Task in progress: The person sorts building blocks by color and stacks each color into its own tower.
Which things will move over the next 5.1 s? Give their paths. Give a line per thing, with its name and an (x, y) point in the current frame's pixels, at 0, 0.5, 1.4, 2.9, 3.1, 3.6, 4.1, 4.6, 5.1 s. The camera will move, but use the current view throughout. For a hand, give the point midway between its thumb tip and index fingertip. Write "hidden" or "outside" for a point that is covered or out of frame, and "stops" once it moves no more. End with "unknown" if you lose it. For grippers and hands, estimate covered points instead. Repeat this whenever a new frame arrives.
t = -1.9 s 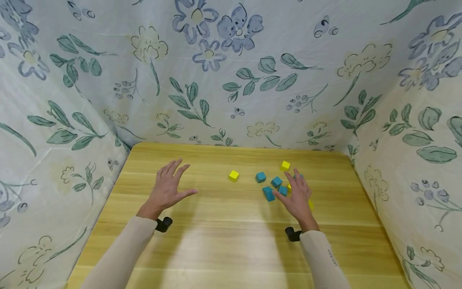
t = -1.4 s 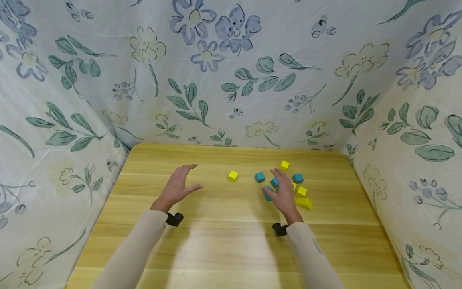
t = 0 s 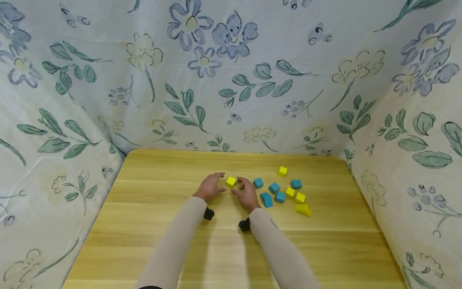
yellow cube block: (231, 181) (232, 182) (219, 189) (203, 198) stops
left hand: (229, 181) (233, 183) (221, 191) (205, 200) stops
right hand: (238, 184) (236, 185) (223, 191) (207, 201) (208, 201) (218, 198) (255, 185) (285, 184) (296, 190)

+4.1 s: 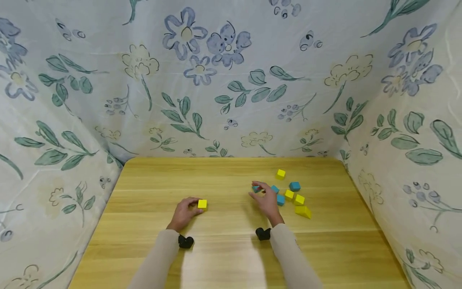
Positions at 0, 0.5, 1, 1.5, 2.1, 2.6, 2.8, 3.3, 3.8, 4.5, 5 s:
yellow cube block: (289, 194) (289, 194) (289, 194) (289, 194) (289, 194) (289, 194) (288, 194) (289, 193) (286, 189) (260, 194) (241, 199)
right hand: (254, 188) (284, 186) (294, 192) (296, 196) (295, 197) (295, 197) (296, 197) (296, 196) (292, 192) (266, 197) (245, 201)

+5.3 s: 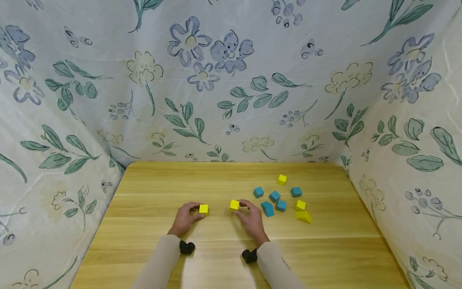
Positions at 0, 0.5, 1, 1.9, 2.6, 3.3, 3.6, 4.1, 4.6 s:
yellow cube block: (235, 206) (227, 207) (219, 209) (213, 209) stops
right hand: (239, 207) (231, 209) (224, 210) (217, 210) (216, 210) (219, 209) (229, 206) (254, 195) (278, 194)

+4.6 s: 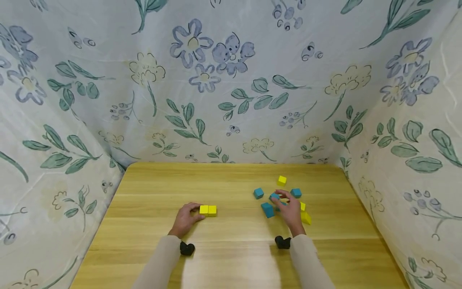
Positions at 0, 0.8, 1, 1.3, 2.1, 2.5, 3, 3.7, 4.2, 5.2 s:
yellow cube block: (302, 206) (302, 206) (302, 206) (301, 205) (301, 206) (301, 206) (299, 205) (293, 199) (275, 202) (238, 197)
right hand: (278, 195) (302, 201) (303, 202) (304, 204) (304, 207) (306, 207) (304, 207) (297, 201) (279, 203) (240, 198)

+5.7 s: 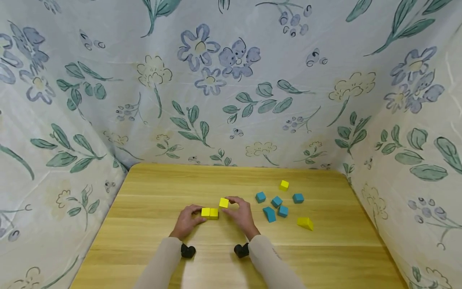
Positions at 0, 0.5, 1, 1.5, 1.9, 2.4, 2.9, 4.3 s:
yellow cube block: (224, 203) (212, 206) (206, 210) stops
right hand: (226, 204) (215, 207) (209, 211) (208, 211) (208, 211) (207, 211) (209, 210) (281, 190)

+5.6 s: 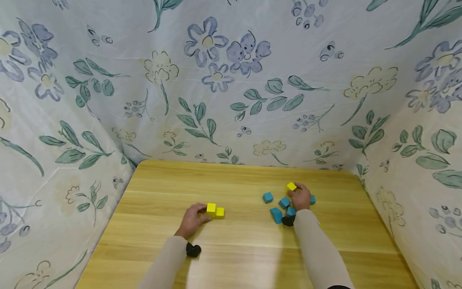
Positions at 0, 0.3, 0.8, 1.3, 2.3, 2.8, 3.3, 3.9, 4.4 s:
yellow cube block: (292, 186) (291, 187) (290, 188) (289, 186) (279, 188) (264, 194) (250, 196) (236, 200) (227, 203)
right hand: (297, 188) (296, 189) (296, 189) (295, 188) (283, 189) (268, 195) (254, 197) (240, 200) (231, 204)

